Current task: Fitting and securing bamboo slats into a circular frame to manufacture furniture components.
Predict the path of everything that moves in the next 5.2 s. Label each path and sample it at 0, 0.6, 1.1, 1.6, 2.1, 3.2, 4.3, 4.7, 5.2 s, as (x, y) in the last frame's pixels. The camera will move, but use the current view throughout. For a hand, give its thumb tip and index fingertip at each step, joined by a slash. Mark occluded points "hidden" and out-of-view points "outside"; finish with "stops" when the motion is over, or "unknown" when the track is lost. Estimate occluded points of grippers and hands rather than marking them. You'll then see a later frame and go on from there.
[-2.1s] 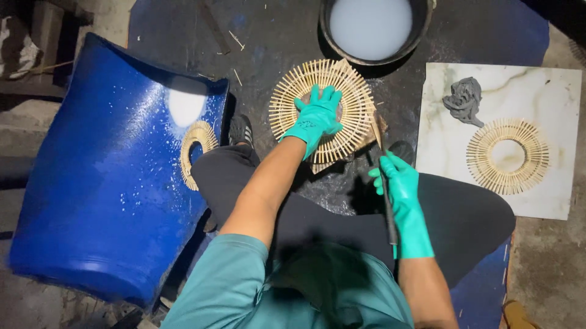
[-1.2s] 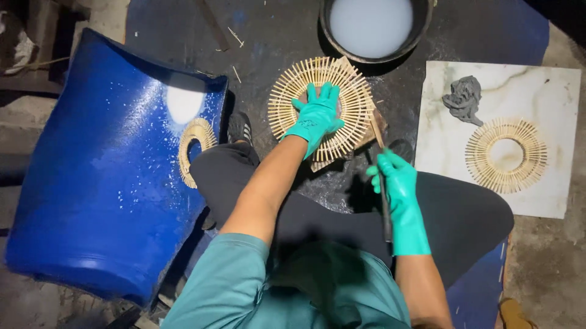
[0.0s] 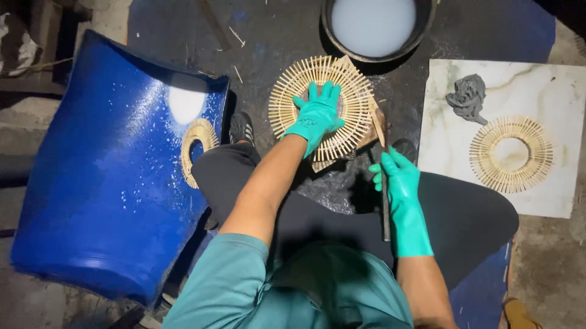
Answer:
long dark metal bar: (385, 177) (385, 171) (385, 174) (385, 175) (383, 173) (383, 171) (396, 167) (400, 156) (390, 162)
left hand: (340, 125)/(338, 88) (337, 130)/(340, 90) (339, 123)/(340, 91) (336, 127)/(339, 88) (334, 129)/(342, 91) (333, 126)/(334, 86) (335, 119)/(324, 75) (337, 117)/(325, 75) (332, 114)/(327, 76)
right hand: (384, 157)/(386, 148) (386, 154)/(389, 146) (381, 155)/(381, 147) (384, 154)/(386, 145) (380, 154)/(379, 147) (379, 148)/(376, 141) (390, 145)/(392, 135) (395, 140)/(396, 131) (384, 142)/(382, 136)

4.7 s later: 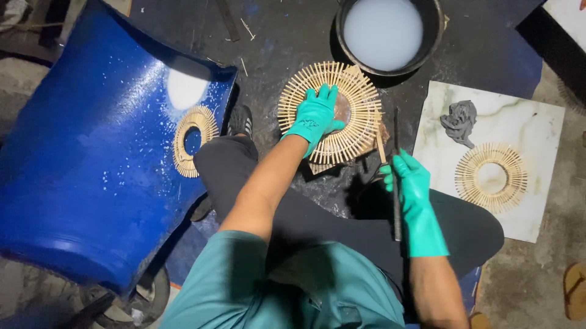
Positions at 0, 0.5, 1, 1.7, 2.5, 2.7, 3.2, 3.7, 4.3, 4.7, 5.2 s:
bamboo slat ring: (330, 112) (330, 111) (332, 108) (334, 107) (335, 103) (332, 101) (330, 104) (330, 103) (329, 104) (329, 99) (330, 96)
long dark metal bar: (396, 175) (386, 179) (384, 178) (388, 178) (385, 175) (386, 176) (385, 176) (382, 177) (382, 173) (379, 172) (380, 167)
rusty round metal disc: (331, 111) (331, 110) (334, 108) (336, 108) (337, 103) (335, 102) (333, 104) (332, 103) (331, 105) (329, 100) (329, 97)
left hand: (341, 128)/(334, 85) (336, 124)/(336, 87) (334, 124)/(327, 88) (331, 124)/(324, 90) (333, 120)/(325, 91) (324, 109)/(320, 95) (326, 120)/(320, 89) (316, 114)/(317, 90) (332, 123)/(317, 100) (320, 114)/(317, 106) (316, 119)/(315, 105)
right hand: (394, 159)/(395, 150) (384, 159)/(381, 152) (385, 156)/(385, 146) (390, 157)/(388, 148) (388, 158)/(387, 150) (388, 158)/(388, 149) (384, 158)/(385, 151) (383, 158)/(381, 151) (382, 155)/(383, 148) (379, 152)/(375, 148) (382, 147)/(384, 140)

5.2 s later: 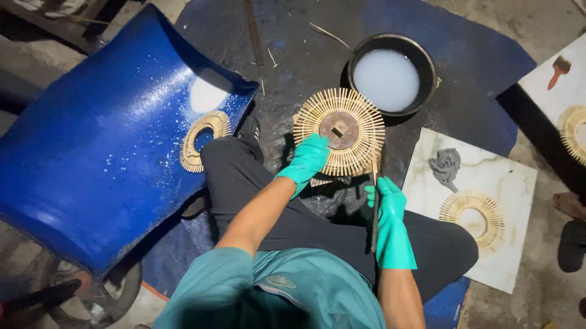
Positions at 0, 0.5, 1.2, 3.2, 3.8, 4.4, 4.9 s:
bamboo slat ring: (339, 132) (314, 126) (381, 115) hidden hidden (561, 307) (561, 307)
bamboo slat ring: (204, 140) (204, 140) (204, 140) (195, 145) (172, 89) (344, 127) (362, 120)
long dark metal bar: (377, 199) (409, 114) hidden hidden (393, 138) (393, 184) (383, 209)
rusty round metal disc: (339, 131) (336, 130) (342, 144) stops
left hand: (325, 149)/(325, 137) (306, 142)/(305, 139) (303, 142)/(306, 137) (206, 152)/(190, 143) (150, 98)/(154, 92) (267, 106)/(297, 113) (321, 144)/(315, 128)
right hand: (380, 181)/(381, 176) (383, 113)/(396, 107) (475, 160)/(467, 155) unknown

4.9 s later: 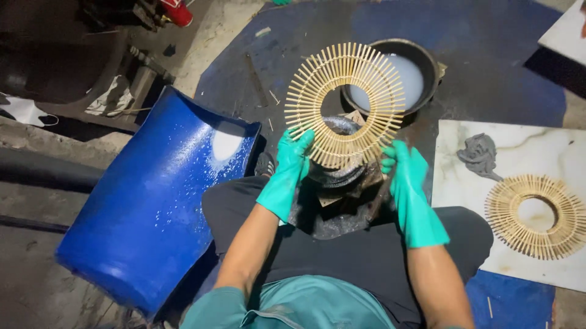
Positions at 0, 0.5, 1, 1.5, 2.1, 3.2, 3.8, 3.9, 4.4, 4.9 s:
bamboo slat ring: (345, 105) (344, 107) (353, 106) (354, 107) (357, 104) (350, 105) (361, 107) (360, 97) (348, 98) (355, 104)
long dark metal bar: (389, 178) (391, 179) (374, 195) (367, 194) (378, 207) (381, 208) (377, 192) (376, 189) (382, 206) (379, 199)
left hand: (309, 134)/(303, 123) (312, 131)/(309, 120) (314, 131)/(309, 119) (323, 140)/(318, 121) (315, 131)/(311, 119) (313, 131)/(308, 119) (318, 131)/(313, 116) (319, 133)/(314, 114) (309, 128)/(305, 116) (312, 126)/(308, 113)
right hand: (399, 144)/(397, 143) (382, 165)/(386, 145) (362, 175)/(357, 159) (358, 175)/(353, 159) (367, 174)/(365, 158) (366, 173)/(361, 160) (368, 173)/(363, 158) (368, 169)/(363, 155) (366, 171)/(360, 158) (366, 175)/(359, 163)

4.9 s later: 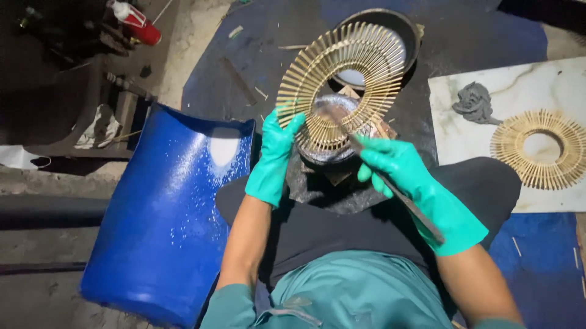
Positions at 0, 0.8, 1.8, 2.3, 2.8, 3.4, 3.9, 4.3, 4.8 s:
long dark metal bar: (383, 175) (389, 186) (375, 173) (372, 175) (374, 171) (379, 174) (373, 172) (374, 177) (373, 169)

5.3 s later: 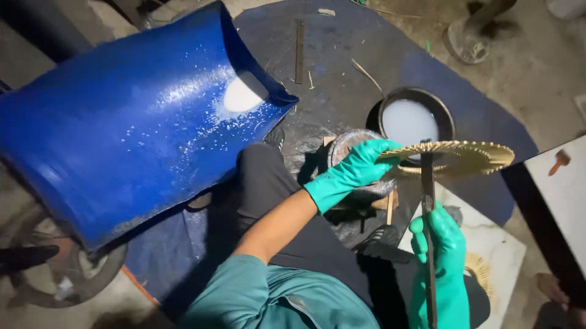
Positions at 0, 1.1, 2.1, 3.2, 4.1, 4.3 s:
bamboo slat ring: (445, 157) (418, 134) (422, 130) (447, 133) stops
long dark metal bar: (428, 233) (415, 228) (420, 238) (431, 227) (428, 225) (435, 225)
left hand: (393, 163)/(401, 148) (372, 133)/(370, 120) (370, 135)/(369, 122) (386, 138)/(389, 124) (389, 147)/(393, 124) (385, 139)/(388, 123)
right hand: (430, 213)/(420, 201) (415, 203)/(409, 187) (424, 204)/(415, 189) (441, 203)/(429, 185) (437, 203)/(422, 194) (446, 203)/(429, 190)

